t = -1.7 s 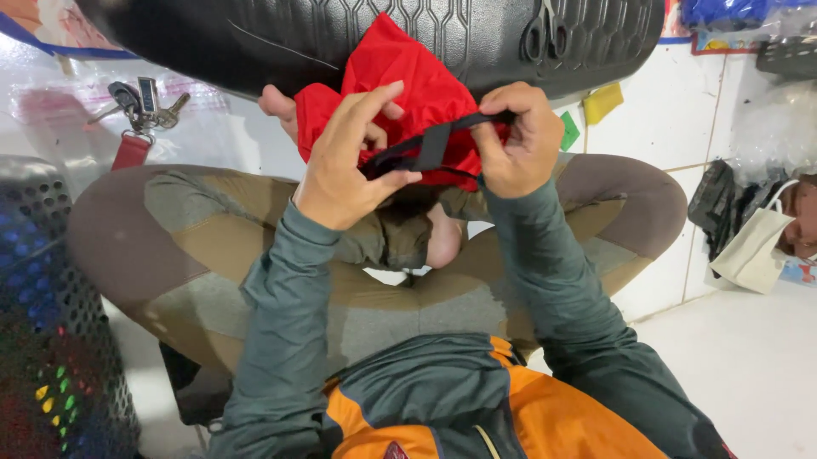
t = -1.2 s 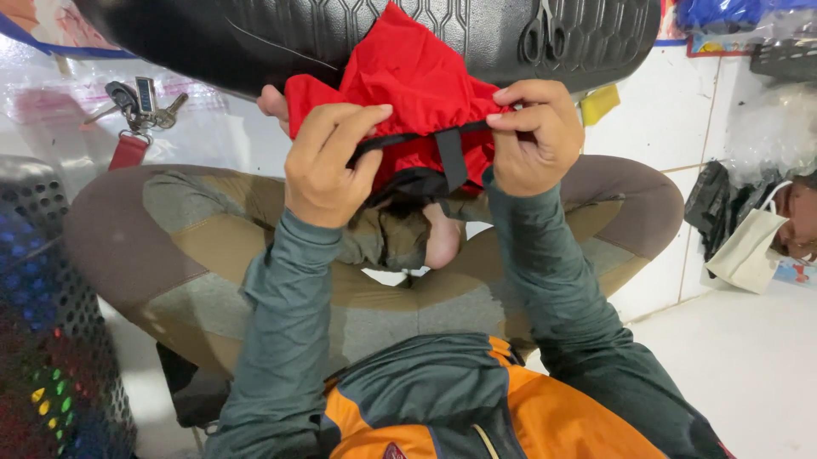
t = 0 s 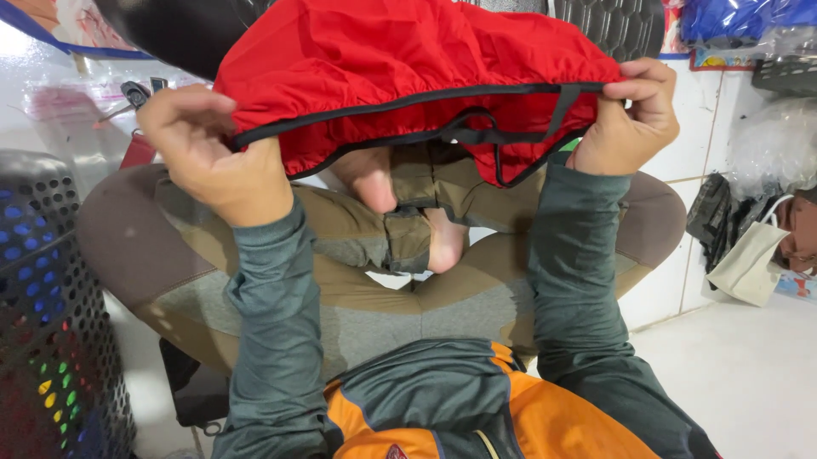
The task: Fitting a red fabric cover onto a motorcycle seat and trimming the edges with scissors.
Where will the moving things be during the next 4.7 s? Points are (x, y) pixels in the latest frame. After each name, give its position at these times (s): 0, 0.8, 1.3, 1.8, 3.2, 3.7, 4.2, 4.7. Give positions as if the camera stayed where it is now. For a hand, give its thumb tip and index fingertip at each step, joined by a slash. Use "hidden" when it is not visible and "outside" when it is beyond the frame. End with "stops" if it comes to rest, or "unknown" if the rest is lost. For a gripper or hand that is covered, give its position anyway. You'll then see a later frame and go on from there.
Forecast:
red fabric seat cover with black trim: (408, 66) (395, 70) (386, 70) (379, 67) (371, 81) (363, 82) (376, 84) (380, 84)
left hand: (242, 107)/(201, 99) (260, 108)/(226, 104) (276, 116)/(227, 109) (265, 115)/(219, 109) (228, 111)/(190, 84) (198, 141)/(155, 76) (316, 125)/(255, 77) (294, 168)/(289, 128)
right hand: (601, 89)/(606, 96) (495, 94)/(496, 90) (369, 115)/(381, 102) (408, 112)/(402, 104) (511, 101)/(511, 90) (469, 115)/(474, 112) (474, 123)/(472, 112) (476, 127)/(477, 112)

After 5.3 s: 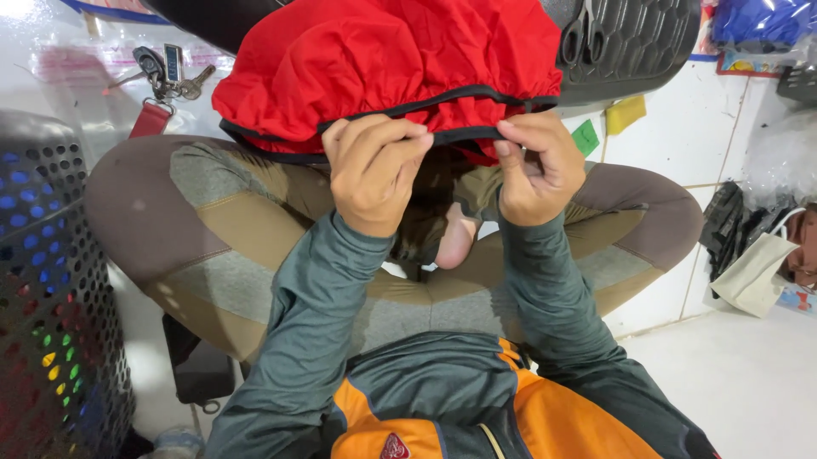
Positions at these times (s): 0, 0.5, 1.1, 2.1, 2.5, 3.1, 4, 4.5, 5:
black-handled scissors: (585, 26) (585, 26) (585, 26) (580, 30) (580, 39) (486, 155) (476, 165) stops
left hand: (431, 132)/(434, 143) (420, 130)/(426, 148) (426, 137)/(439, 126) (414, 150)/(417, 122) (412, 145)/(417, 123) (412, 133)/(425, 113) (425, 154)/(431, 133) stops
right hand: (501, 132)/(500, 121) (492, 133)/(493, 121) (482, 133)/(486, 121) (576, 53)/(589, 58) (569, 71)/(592, 66) (465, 182)/(517, 159) (467, 187)/(500, 172) (462, 186)/(492, 177) (465, 182)/(491, 174)

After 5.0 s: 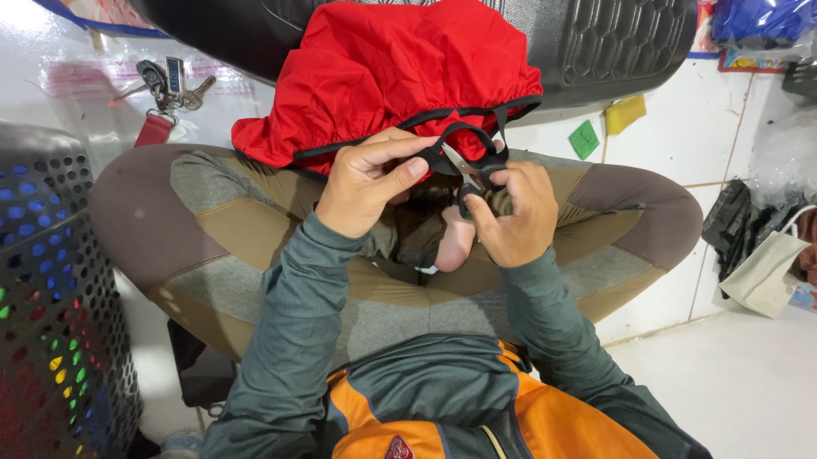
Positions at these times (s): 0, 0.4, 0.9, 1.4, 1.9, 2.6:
red fabric seat cover with black trim: (393, 79) (393, 79) (394, 79) (399, 75) (400, 76) (409, 73)
black-handled scissors: (471, 172) (471, 172) (491, 162) (539, 159) (517, 123) (501, 136)
left hand: (425, 163)/(430, 141) (428, 167)/(431, 141) (422, 156)/(425, 134) (439, 154)/(437, 135) (455, 157)/(455, 170) (458, 166)/(449, 155)
right hand: (464, 188)/(491, 180) (467, 182)/(494, 177) (470, 184)/(495, 184) (494, 173)/(534, 143) (475, 157)/(503, 138) (454, 152)/(488, 133)

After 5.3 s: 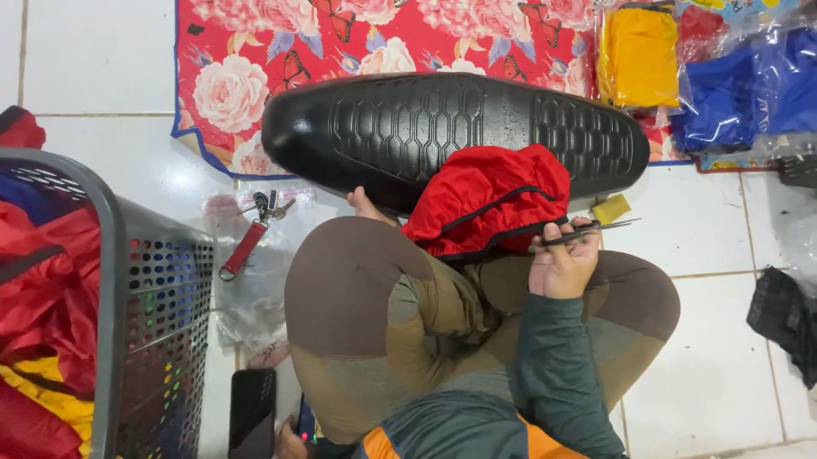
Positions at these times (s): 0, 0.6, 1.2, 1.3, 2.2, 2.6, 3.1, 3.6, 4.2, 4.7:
red fabric seat cover with black trim: (492, 200) (491, 198) (486, 201) (485, 203) (491, 203) (472, 190) (454, 198) (461, 192) (457, 184) (451, 209)
black-handled scissors: (587, 231) (583, 227) (582, 231) (583, 231) (569, 232) (533, 211) (533, 215) (522, 219) (487, 207) (476, 222)
smartphone with lit call screen: hidden hidden (264, 243) (253, 214) (332, 103) (337, 106) (343, 103) (345, 64) (361, 19) outside
right hand: (554, 224)/(582, 223) (550, 229)/(577, 221) (549, 223)/(576, 222) (549, 223)/(576, 224) (538, 228)/(567, 226) (497, 214)/(531, 204) (499, 219)/(528, 210) (497, 223)/(524, 213) (470, 216)/(489, 201) (464, 227)/(481, 215)

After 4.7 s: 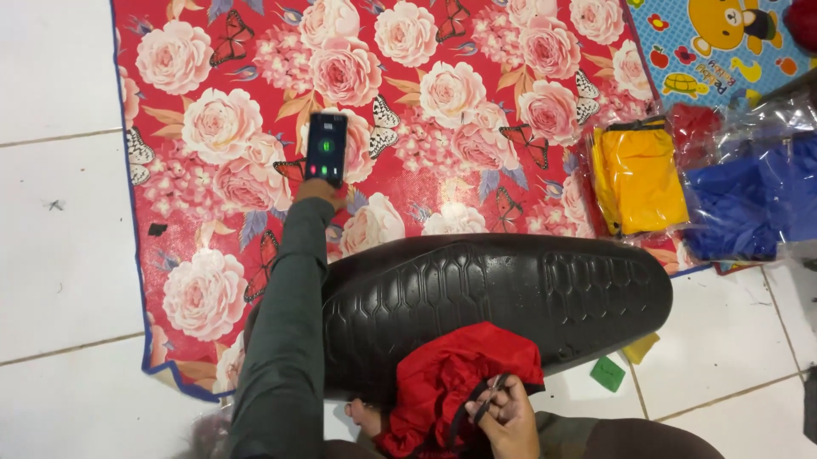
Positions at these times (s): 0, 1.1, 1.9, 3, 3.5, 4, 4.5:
red fabric seat cover with black trim: (457, 382) (447, 363) outside outside (440, 430) outside (406, 403)
black-handled scissors: (488, 398) (491, 365) (500, 417) (560, 397) (541, 359) (548, 381) (505, 381)
smartphone with lit call screen: (325, 148) (302, 49) hidden hidden hidden hidden hidden
left hand: (343, 200)/(326, 185) (342, 267)/(333, 245) outside outside (299, 455)/(296, 449) outside (408, 433)/(414, 421)
right hand: (475, 406)/(492, 387) (476, 383)/(501, 361) (477, 440)/(507, 410) (563, 399)/(589, 398) (556, 392)/(567, 353) (550, 400)/(575, 379) (513, 396)/(533, 382)

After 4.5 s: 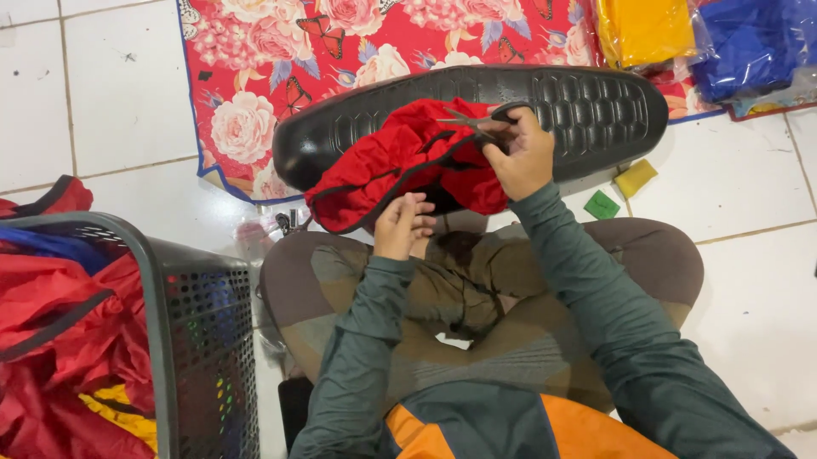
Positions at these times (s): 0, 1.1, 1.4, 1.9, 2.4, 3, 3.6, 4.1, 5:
black-handled scissors: (477, 124) (458, 162) (446, 178) (438, 185) stops
left hand: (407, 197)/(414, 197) (390, 171)/(393, 171) (397, 173)/(401, 179) (397, 175)/(400, 182) (398, 177)/(399, 185) (398, 178)/(402, 187) (396, 176)/(401, 186) (393, 175)/(400, 185) (406, 191)/(409, 189)
right hand: (485, 142)/(499, 118) (458, 191)/(482, 163) (456, 206)/(471, 179) (452, 212)/(466, 185) (451, 210)/(465, 186) (450, 212)/(464, 189) (453, 212)/(463, 192) (451, 208)/(462, 191) (434, 205)/(454, 174)

